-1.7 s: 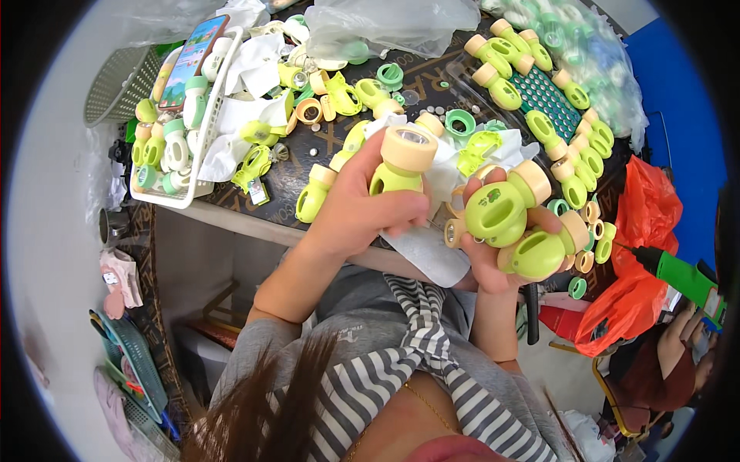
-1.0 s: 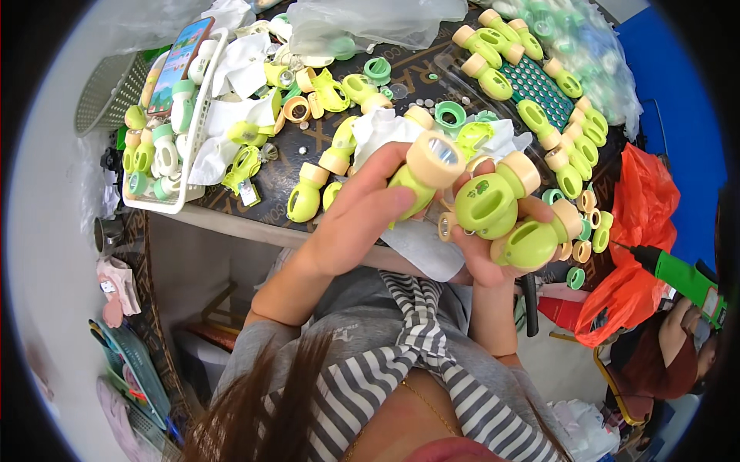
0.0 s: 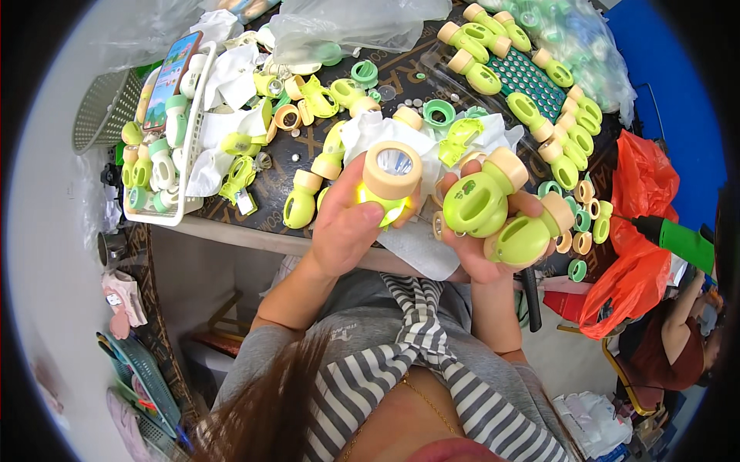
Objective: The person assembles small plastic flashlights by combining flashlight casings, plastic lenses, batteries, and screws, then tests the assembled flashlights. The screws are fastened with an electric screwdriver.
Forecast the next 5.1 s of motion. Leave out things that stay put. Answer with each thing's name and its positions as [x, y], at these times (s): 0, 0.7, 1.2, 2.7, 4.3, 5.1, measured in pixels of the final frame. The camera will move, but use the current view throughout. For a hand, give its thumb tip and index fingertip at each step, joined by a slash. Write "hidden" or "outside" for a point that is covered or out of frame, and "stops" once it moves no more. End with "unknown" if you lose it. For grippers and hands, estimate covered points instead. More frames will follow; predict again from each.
lime-green flashlight with peach cap: [387, 185] [403, 182] [361, 168] [392, 201] [391, 172] [415, 244]
bunch of lime-green flashlights: [504, 211] [502, 212] [502, 212] [501, 213] [500, 213] [515, 237]
left hand: [371, 208]/[406, 155] [407, 193]/[391, 164] [333, 163]/[388, 160] [363, 217]/[415, 169] [361, 156]/[433, 181] [433, 266]/[452, 214]
right hand: [565, 246]/[542, 209] [563, 248]/[540, 209] [560, 248]/[539, 212] [560, 249]/[536, 211] [558, 247]/[533, 208] [565, 292]/[535, 246]

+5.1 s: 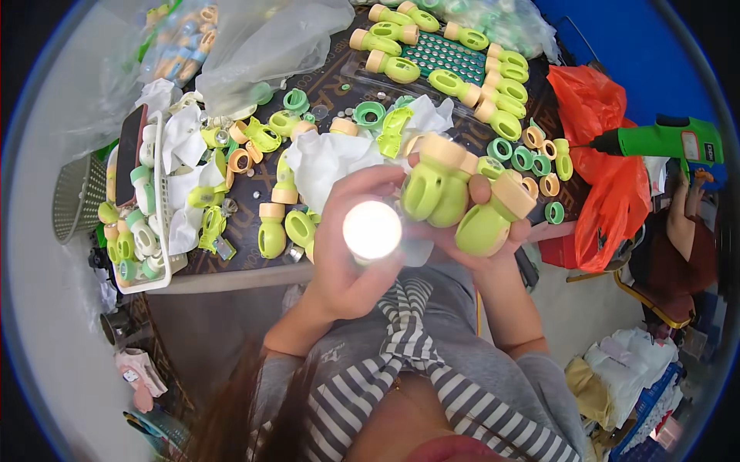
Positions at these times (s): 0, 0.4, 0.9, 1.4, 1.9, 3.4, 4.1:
lime-green flashlight with peach cap: [372, 233] [436, 237] [334, 214] [335, 218] [336, 213] [213, 256] [231, 239]
bunch of lime-green flashlights: [465, 196] [502, 198] [560, 178] [570, 136] [565, 115] [550, 119] [547, 115]
left hand: [397, 249]/[396, 195] [441, 254]/[454, 192] [366, 235]/[362, 194] [365, 239]/[364, 204] [364, 235]/[364, 201] [235, 265]/[227, 237] [241, 248]/[253, 218]
right hand: [534, 230]/[486, 198] [563, 216]/[514, 187] [598, 195]/[571, 168] [601, 148]/[583, 125] [577, 110]/[568, 99] [554, 121]/[564, 101] [434, 243]/[430, 207]

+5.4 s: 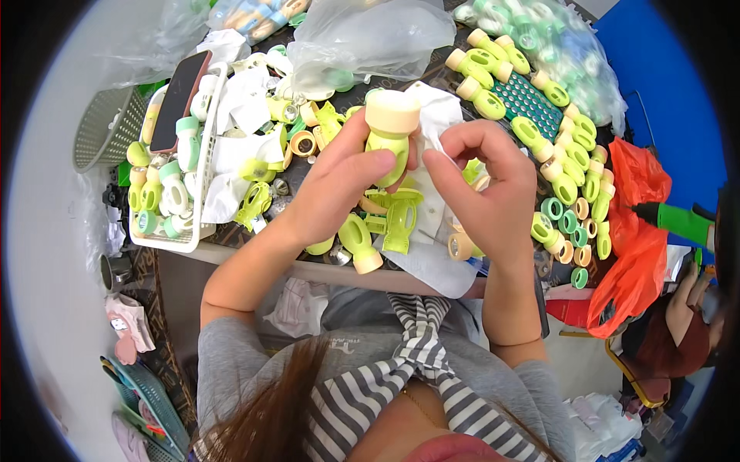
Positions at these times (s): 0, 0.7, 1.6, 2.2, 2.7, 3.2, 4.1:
lime-green flashlight with peach cap: [388, 136] [385, 147] [384, 159] [398, 179] [377, 153] [389, 160] [385, 162]
white wipe: [435, 121] [430, 136] [428, 146] [440, 191] [424, 143] [426, 152] [422, 159]
left hand: [394, 162]/[411, 127] [380, 155]/[412, 140] [405, 201]/[407, 145] [412, 222]/[418, 159] [411, 204]/[408, 164] [405, 211]/[416, 180] [369, 137]/[396, 191]
right hand: [434, 157]/[450, 155] [426, 173]/[430, 163] [409, 181]/[413, 169] [415, 172]/[418, 160] [432, 166]/[436, 154] [415, 173]/[415, 163] [403, 182]/[404, 172]

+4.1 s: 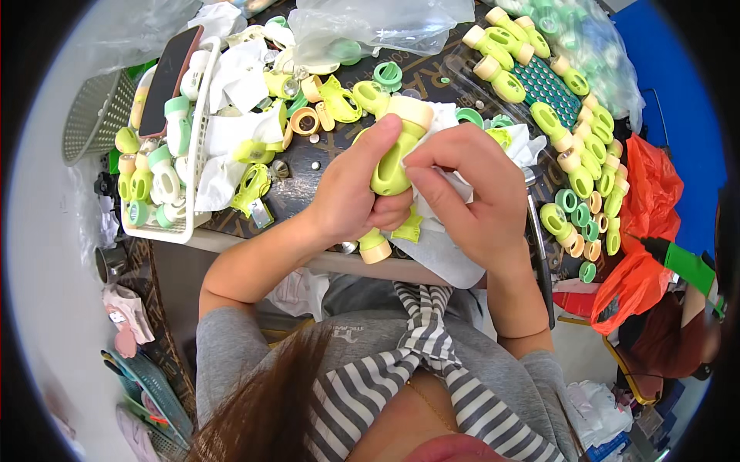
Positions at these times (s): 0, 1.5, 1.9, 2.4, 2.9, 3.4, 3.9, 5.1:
lime-green flashlight with peach cap: [399, 146] [393, 141] [383, 136] [378, 136] [380, 148] [391, 153] [397, 168] [395, 160]
white wipe: [442, 144] [434, 157] [430, 165] [425, 138] [417, 160] [434, 178] [440, 191] [437, 188]
left hand: [380, 117]/[410, 178] [373, 107]/[415, 153] [361, 100]/[415, 159] [359, 104]/[410, 138] [353, 116]/[415, 151] [371, 137]/[425, 156] [381, 146]/[429, 168] [380, 133]/[425, 168]
right hand: [420, 170]/[422, 159] [420, 179]/[420, 169] [436, 158]/[432, 142] [406, 177]/[407, 159] [388, 193]/[413, 156] [398, 181]/[421, 158] [411, 201]/[429, 175] [401, 210]/[421, 174]

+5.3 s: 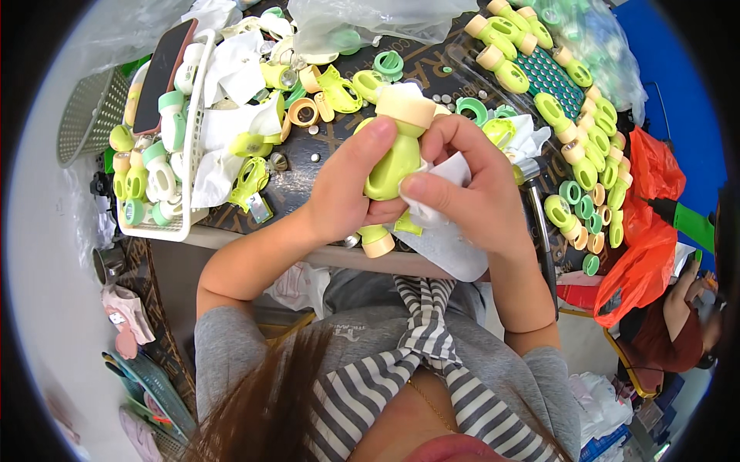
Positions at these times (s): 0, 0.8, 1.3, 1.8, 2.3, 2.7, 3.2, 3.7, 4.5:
lime-green flashlight with peach cap: [395, 144] [391, 126] [385, 128] [386, 119] [392, 128] [382, 123] [391, 131] [399, 145] [390, 132]
white wipe: [439, 179] [443, 173] [444, 161] [454, 125] [457, 113] [445, 131] [435, 121] [461, 112] [472, 114]
left hand: [377, 112]/[423, 155] [359, 85]/[430, 140] [362, 82]/[414, 158] [355, 82]/[423, 132] [357, 86]/[431, 127] [356, 89]/[415, 123] [363, 100]/[413, 122] [368, 109]/[423, 146] [372, 119]/[422, 136]
right hand: [409, 185]/[425, 157] [440, 141]/[438, 137] [455, 141]/[457, 132] [477, 133]/[486, 114] [448, 151]/[463, 93] [432, 158]/[448, 129] [399, 171]/[416, 140] [451, 142]/[466, 122] [468, 146]/[497, 124]

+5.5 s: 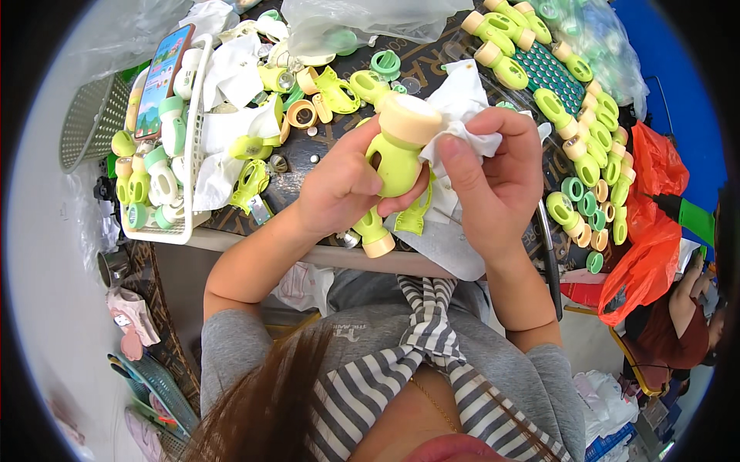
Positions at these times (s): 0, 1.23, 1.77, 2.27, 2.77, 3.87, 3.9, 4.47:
lime-green flashlight with peach cap: [400, 146] [390, 132] [393, 124] [391, 132] stops
white wipe: [462, 113] [450, 114] [440, 128] [449, 117] [453, 120] [479, 107] stops
left hand: [376, 186]/[431, 132] [374, 115]/[412, 99] [381, 112]/[417, 110] [379, 115]/[414, 122] [385, 117]/[415, 118] [391, 141]/[416, 138] [393, 146]/[416, 140] [367, 132]/[424, 151]
right hand: [444, 150]/[474, 125] [418, 169]/[421, 141] [402, 184]/[403, 165] [404, 175]/[412, 155] [411, 168]/[417, 148] [471, 136]/[486, 114] [468, 139]/[483, 116] [465, 145]/[479, 121]

